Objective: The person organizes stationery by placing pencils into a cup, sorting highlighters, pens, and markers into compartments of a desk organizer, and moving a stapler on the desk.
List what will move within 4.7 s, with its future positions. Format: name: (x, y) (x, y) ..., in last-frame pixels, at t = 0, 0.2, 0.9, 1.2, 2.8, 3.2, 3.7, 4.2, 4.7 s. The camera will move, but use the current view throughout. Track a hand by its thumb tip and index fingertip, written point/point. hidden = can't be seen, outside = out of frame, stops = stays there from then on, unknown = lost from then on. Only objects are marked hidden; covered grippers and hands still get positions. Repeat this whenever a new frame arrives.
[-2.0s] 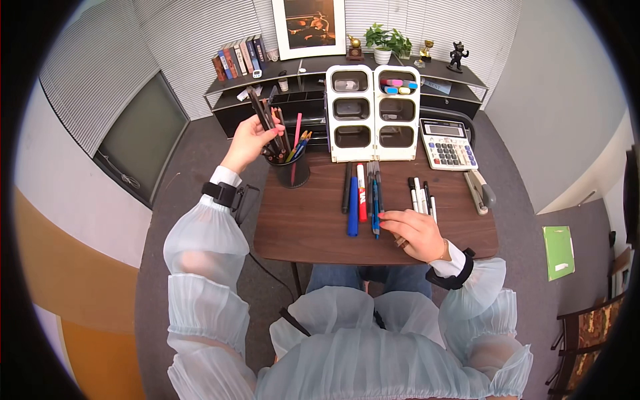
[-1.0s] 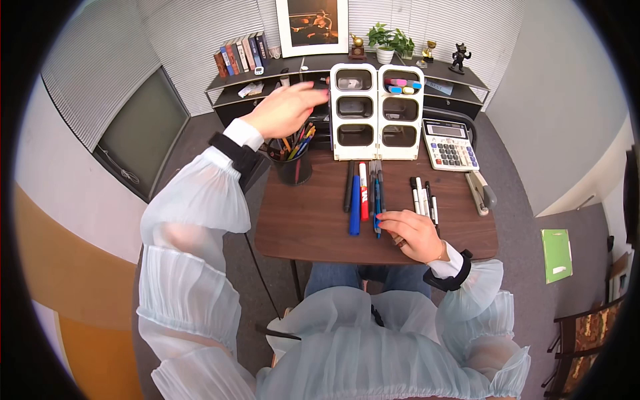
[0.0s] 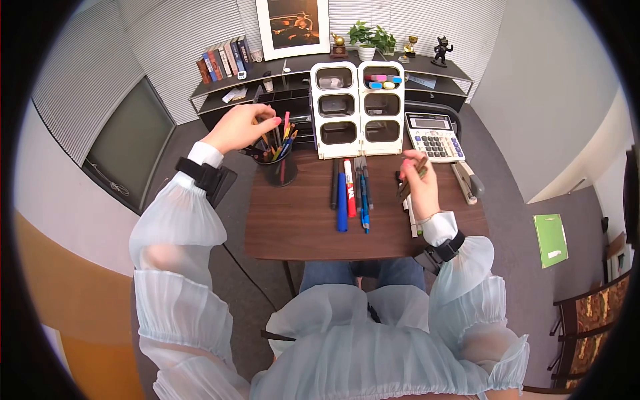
bunch of brown pens: (412, 176) (403, 181) (413, 180) (414, 128) (374, 107) stops
bunch of black and white pens: (418, 202) (418, 202) (418, 202) (418, 202) (418, 202) (418, 202) (399, 186) (395, 179) (373, 154)
long white pen with blue end: (405, 189) (405, 189) (405, 189) (405, 189) (405, 189) (405, 189) (393, 182) (393, 181) (375, 163)
white marker with green end: (413, 222) (413, 222) (413, 222) (413, 222) (413, 222) (413, 222) (415, 221) (415, 214) (361, 163)
left hand: (277, 122)/(272, 117) (276, 115)/(273, 99) (334, 175)/(339, 172) (329, 164)/(336, 165) (322, 164)/(327, 166) (322, 165)/(328, 166) (323, 165)/(328, 167) (323, 165)/(329, 168) (337, 176)/(345, 171)
right hand: (406, 163)/(405, 155) (391, 173)/(391, 166) (407, 179)/(407, 175) (417, 129)/(416, 121) (404, 141)/(402, 131) (413, 192)/(420, 176) (397, 201)/(402, 167) (405, 196)/(404, 176) (371, 154)/(367, 135)

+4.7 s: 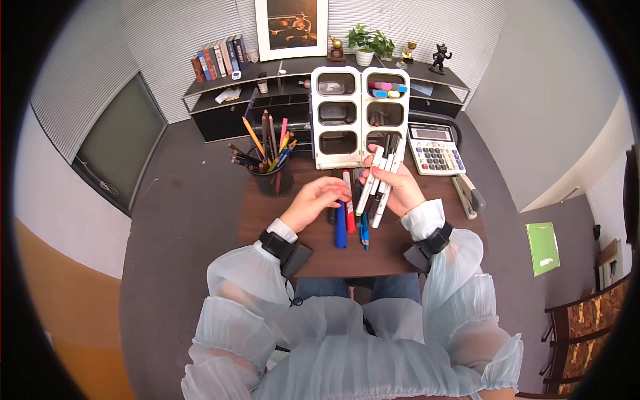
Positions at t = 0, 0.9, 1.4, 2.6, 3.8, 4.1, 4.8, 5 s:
bunch of black and white pens: (382, 172) (370, 166) (365, 169) (383, 169) (387, 163) (403, 166) (396, 177) (401, 179)
long white pen with blue end: (388, 185) (374, 183) (371, 184) (375, 183) (339, 157) (331, 156) stops
white marker with green end: (369, 181) (351, 171) (350, 170) (368, 177) (323, 156) (316, 156) stops
left hand: (337, 190)/(345, 184) (345, 195)/(356, 194) (346, 196)/(350, 195) (354, 206)/(358, 213) (329, 178)/(336, 171) (324, 175)/(331, 169) stops
right hand: (376, 169)/(371, 147) (365, 161)/(350, 153) (359, 166)/(344, 163) (370, 162)/(368, 162) (376, 155)/(374, 162) (394, 159)/(394, 160) (388, 178)/(391, 174) (394, 177)/(396, 173)

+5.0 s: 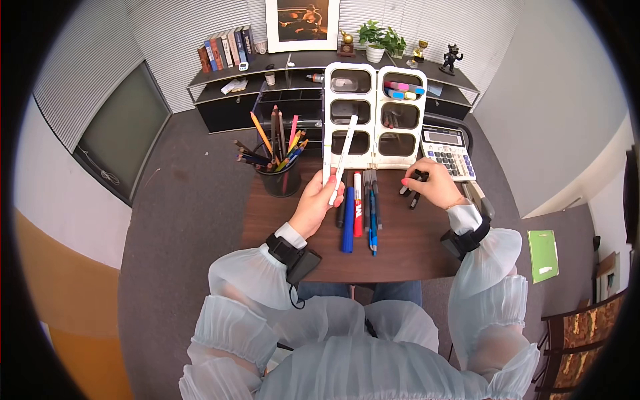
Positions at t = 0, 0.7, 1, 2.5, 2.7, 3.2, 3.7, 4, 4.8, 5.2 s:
bunch of black and white pens: (415, 186) (405, 104) (349, 82) (344, 86) stops
long white pen with blue end: (343, 160) (342, 159) (345, 159) (333, 153) (333, 152) (335, 154) (336, 154) (337, 155) (332, 154) (328, 153)
white marker with green end: (327, 160) (327, 157) (328, 157) (315, 152) (315, 152) (317, 153) (318, 153) (318, 153) (313, 155) (311, 155)
bunch of red, blue and black markers: (350, 211) (350, 211) (350, 211) (341, 221) (348, 222) (423, 182) (423, 191) (424, 188) (356, 114) (353, 116)
right hand: (407, 182)/(409, 178) (402, 105)/(406, 100) (345, 87)/(349, 80) (346, 217)/(339, 214) (346, 221)/(345, 217) (401, 183)/(411, 172) (414, 182)/(423, 171) (418, 177)/(423, 171) (340, 118)/(340, 108) (340, 118)/(341, 108)

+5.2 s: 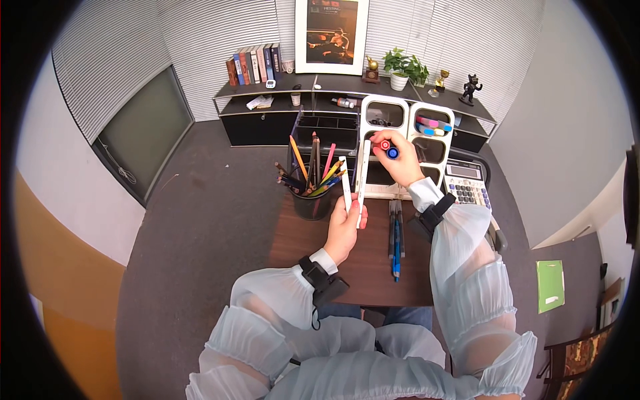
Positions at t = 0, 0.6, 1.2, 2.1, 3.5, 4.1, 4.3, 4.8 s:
long white pen with blue end: (363, 183) (366, 183) (420, 203) (414, 185) stops
white marker with green end: (346, 183) (348, 182) (378, 197) (399, 231) (417, 181) stops
bunch of blue and gray pens: (396, 239) (396, 239) (396, 239) (396, 239) (399, 246) (410, 204) (408, 211) (393, 225)
left hand: (358, 202)/(361, 197) (358, 202)/(362, 198) (378, 217)/(384, 214) (387, 235)/(396, 228) (377, 215)/(381, 213) (389, 235)/(397, 230) (389, 236)/(398, 234) (385, 230)/(390, 235)
right hand: (375, 150)/(377, 141) (396, 174)/(397, 151) (456, 186)/(455, 184) (417, 231)/(416, 225) (395, 253)/(393, 248) (403, 205)/(399, 199) (432, 185)/(424, 178) (400, 232)/(384, 220)

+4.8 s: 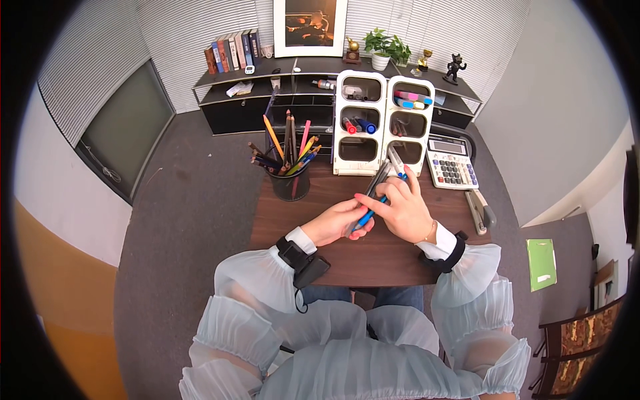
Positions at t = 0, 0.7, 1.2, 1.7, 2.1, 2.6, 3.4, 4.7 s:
bunch of blue and gray pens: (372, 200) (379, 233) (373, 172) (360, 153) (354, 147) (359, 155) stops
gray stapler: (481, 212) (481, 212) (481, 212) (481, 212) (481, 212) (481, 212) (481, 212) (498, 213)
left hand: (365, 207)/(371, 212) (372, 225)/(381, 230) (324, 171)/(349, 180) (327, 171)/(351, 184) (333, 175)/(351, 185) (340, 180)/(352, 186) unknown
right hand: (381, 208)/(363, 196) (393, 244)/(385, 221) (389, 192)/(387, 165) (379, 161)/(378, 151) (361, 165)/(358, 157) (400, 267)/(395, 255) (461, 258)/(460, 254) (486, 222)/(495, 224)

